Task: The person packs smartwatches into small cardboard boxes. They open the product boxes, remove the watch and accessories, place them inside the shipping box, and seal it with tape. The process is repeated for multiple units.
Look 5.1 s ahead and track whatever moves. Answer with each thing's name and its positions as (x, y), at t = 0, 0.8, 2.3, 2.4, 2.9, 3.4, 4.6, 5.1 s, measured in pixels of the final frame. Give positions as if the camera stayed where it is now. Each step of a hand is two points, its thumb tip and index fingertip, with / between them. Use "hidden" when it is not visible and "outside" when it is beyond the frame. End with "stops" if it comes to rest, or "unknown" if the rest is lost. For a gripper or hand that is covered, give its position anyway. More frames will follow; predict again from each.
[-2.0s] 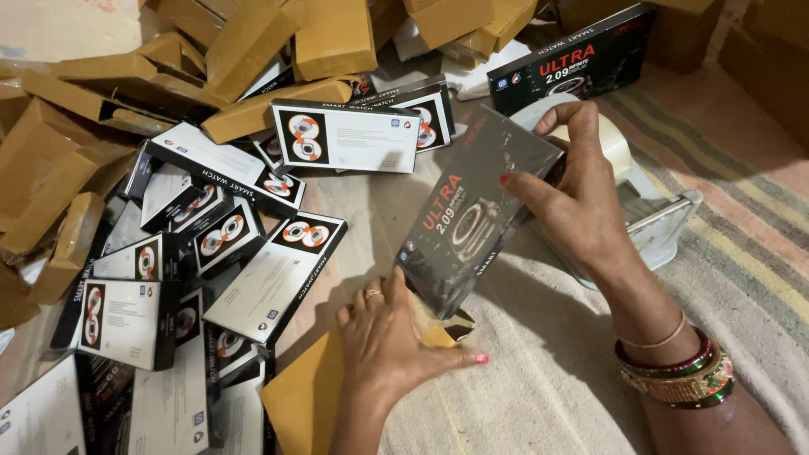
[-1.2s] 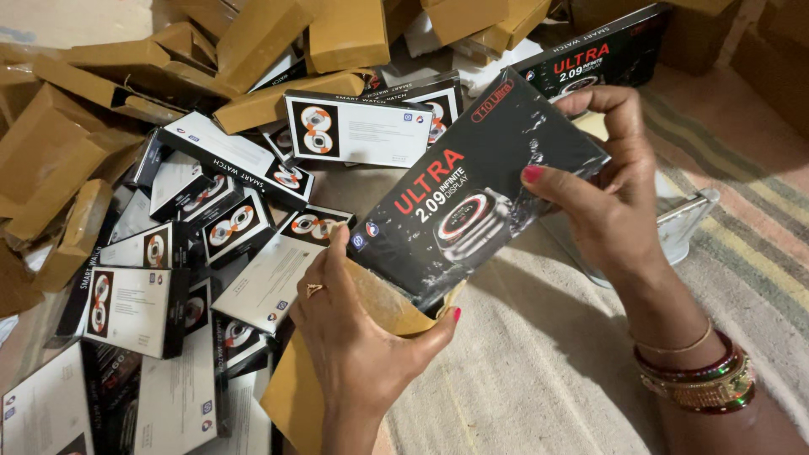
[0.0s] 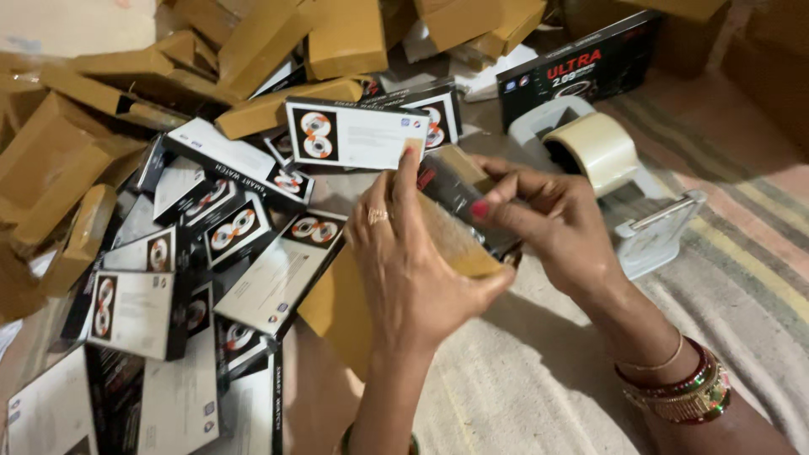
black Ultra smartwatch box: (465, 205) (440, 217) hidden hidden hidden hidden hidden hidden
brown cardboard shipping box: (360, 293) (393, 264) (384, 277) (378, 280) (382, 288) (406, 272) (350, 321) (380, 299)
strip of clear tape: hidden hidden hidden hidden (663, 202) (676, 228) (465, 235) (427, 237)
left hand: (502, 267)/(403, 151) (494, 256)/(419, 194) (484, 240)/(407, 211) (488, 241)/(414, 213) (501, 246)/(429, 211) (487, 268)/(425, 209) (422, 251)/(424, 219) (427, 269)/(380, 228)
right hand: (486, 216)/(484, 219) (475, 207)/(479, 173) (590, 222)/(600, 186) (633, 207)/(667, 172) (707, 182)/(694, 187) (690, 244)/(682, 236) (464, 238)/(510, 134) (462, 222)/(518, 141)

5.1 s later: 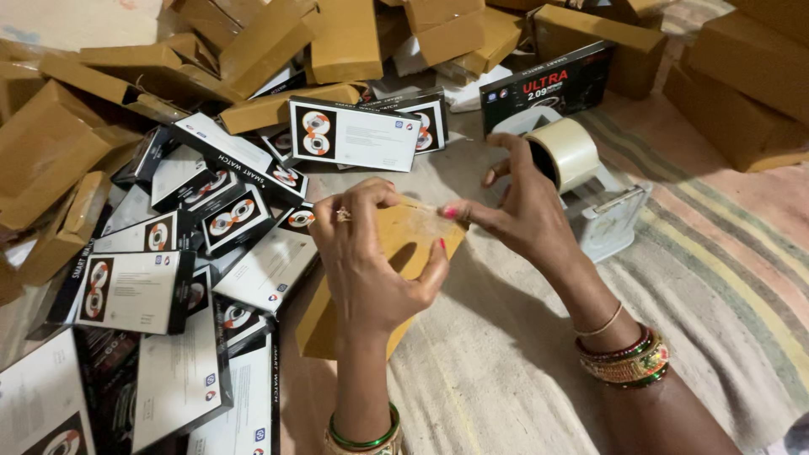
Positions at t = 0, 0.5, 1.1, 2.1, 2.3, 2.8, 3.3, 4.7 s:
brown cardboard shipping box: (386, 272) (373, 280) (397, 243) (411, 283) (409, 281) (442, 279) (444, 290) hidden
strip of clear tape: (427, 217) (400, 220) (453, 214) hidden hidden (491, 238) (482, 250) hidden
left hand: (431, 240)/(394, 202) (391, 230)/(371, 216) (401, 281)/(376, 236) (407, 263)/(350, 236) (373, 266)/(330, 270) (330, 227)/(313, 234) (381, 233)/(356, 236) (353, 242)/(348, 234)
right hand: (455, 208)/(499, 142) (428, 238)/(409, 196) (475, 203)/(454, 190) (426, 265)/(438, 213) (449, 225)/(462, 196) (514, 173)/(483, 190) (463, 212)/(457, 203) unknown

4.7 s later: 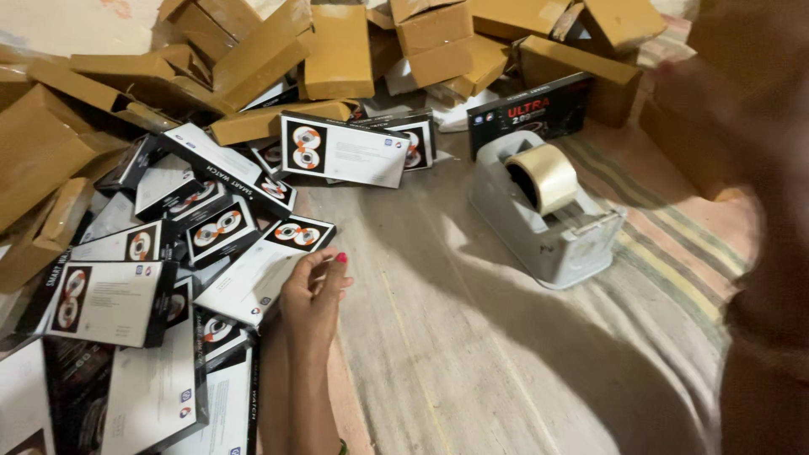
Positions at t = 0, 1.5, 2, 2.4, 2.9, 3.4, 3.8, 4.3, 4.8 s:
black Ultra smartwatch box with lid: (344, 152) (365, 273) (360, 260) (368, 252) (407, 218) (410, 208) stops
white plastic watch tray: hidden hidden (395, 302) (404, 309) (334, 279) (361, 250) (305, 256) (360, 261) (373, 241)
black ribbed watch strap: hidden hidden hidden hidden hidden (394, 233) (394, 233) (409, 181) (341, 230)
square smartwatch body: hidden hidden hidden hidden (382, 303) (402, 289) stops
left hand: (341, 260)/(337, 252) (337, 259)/(325, 262) (343, 259)/(340, 259) (343, 257)/(341, 253) (328, 268)/(307, 243) (377, 264)/(352, 243) (282, 291)/(282, 270) (333, 274)/(339, 270) (335, 257)/(351, 254)

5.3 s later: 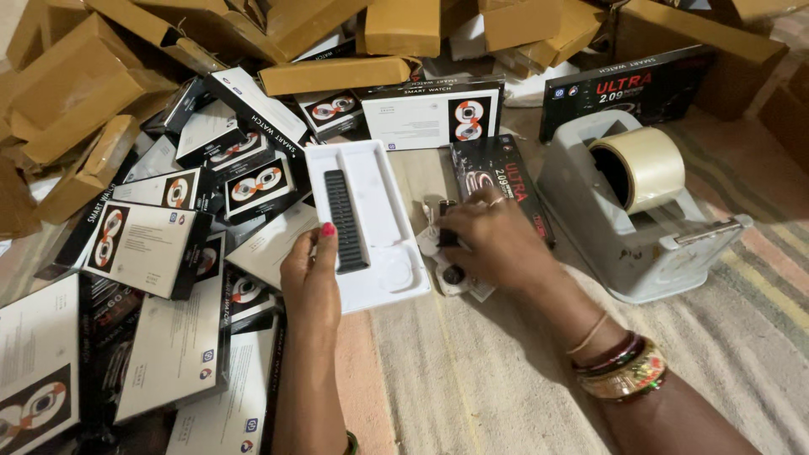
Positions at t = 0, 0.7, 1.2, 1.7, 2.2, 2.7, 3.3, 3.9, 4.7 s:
white plastic watch tray: (367, 225) (435, 237) (360, 225) (374, 224) (397, 232) (404, 234) (412, 235) (415, 236) (400, 223)
black ribbed watch strap: (344, 220) (408, 258) (342, 246) (355, 247) (376, 250) (382, 254) (388, 252) (390, 254) (381, 244)
black watch strap with buckle: (447, 225) (409, 211) (332, 205) (346, 200) (373, 210) (379, 212) (386, 213) (389, 217) (373, 207)
square smartwatch body: (453, 276) (453, 276) (453, 276) (458, 274) (461, 198) (521, 201) (508, 207) (460, 249) (429, 271)
white charging cable: (429, 233) (429, 234) (429, 236) (435, 225) (485, 185) (480, 186) (486, 211) (474, 227) (460, 247)
left hand: (331, 225)/(347, 233) (392, 229)/(407, 242) (324, 228)/(340, 241) (334, 230)/(349, 235) (359, 230)/(375, 234) (364, 232)/(380, 233) (373, 231)/(387, 235) (378, 231)/(387, 237) (362, 228)/(377, 228)
right hand: (449, 246)/(443, 220) (415, 251)/(410, 232) (453, 244)/(452, 234) (457, 297)/(431, 264) (477, 205)/(465, 170) (581, 131)/(472, 151) (485, 229)/(480, 206) (464, 252)/(451, 225) (435, 264)/(431, 248)

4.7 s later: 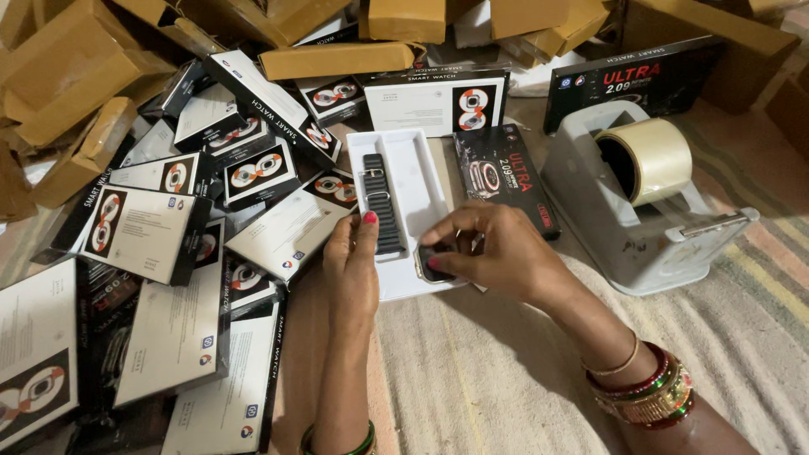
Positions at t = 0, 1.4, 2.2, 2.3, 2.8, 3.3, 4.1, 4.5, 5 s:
black Ultra smartwatch box with lid: (504, 181) (504, 181) (504, 181) (504, 181) (504, 181) (501, 188) (423, 247) (450, 236) (484, 237)
white plastic watch tray: (404, 212) (379, 212) (372, 217) (372, 216) (430, 249) (426, 247) hidden hidden hidden
black ribbed watch strap: (386, 234) (363, 225) (357, 232) (357, 231) (406, 264) (405, 266) hidden hidden hidden
black watch strap with buckle: (378, 196) (350, 198) (343, 201) (343, 200) (401, 208) (400, 209) hidden hidden hidden
square smartwatch body: (436, 260) (419, 243) (412, 251) (412, 251) (457, 291) (449, 291) hidden hidden hidden
white charging cable: (465, 238) (397, 193) (390, 199) (389, 199) (445, 212) (443, 223) hidden hidden hidden
white paper instruction leaflet: (479, 257) (479, 257) (452, 248) (465, 259) (420, 250) (423, 245) hidden hidden hidden
left hand: (367, 216)/(381, 218) (350, 223)/(360, 221) (339, 219)/(348, 215) (340, 221)/(350, 218) (386, 238)/(399, 243) (398, 240)/(396, 271) (407, 242)/(412, 252) (425, 241)/(426, 242) (393, 130)/(378, 104)
right hand: (440, 254)/(436, 238) (450, 205)/(456, 204) (459, 251)/(461, 220) (461, 240)/(467, 212) (449, 222)/(452, 209) (476, 237)/(523, 159) (407, 345)/(424, 237) (460, 212)/(470, 191) (477, 209)/(474, 204)

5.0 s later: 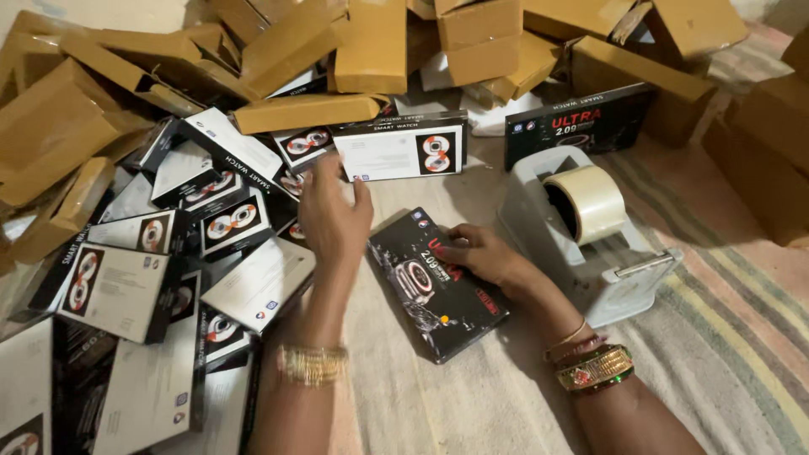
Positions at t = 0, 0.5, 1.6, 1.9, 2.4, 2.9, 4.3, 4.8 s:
black Ultra smartwatch box with lid: (436, 284) (460, 250) (540, 179) (546, 191) (527, 184) (536, 180) (501, 180) (495, 188)
brown cardboard shipping box: (288, 44) (311, 34) (371, 345) (366, 351) (361, 348) (364, 354) (355, 327) (348, 333)
left hand: (350, 184)/(334, 162) (312, 109)/(305, 70) (455, 315)/(423, 305) (437, 314)/(421, 307) (439, 324)/(419, 298) (459, 380)/(434, 331) (459, 342)/(444, 286) (464, 344)/(448, 278)
right hand: (435, 252)/(435, 246) (442, 242)/(439, 228) (527, 178)/(548, 152) (525, 183)/(557, 168) (507, 193)/(540, 173) (508, 191)/(539, 170) (483, 197)/(519, 177) (485, 208)/(556, 154)

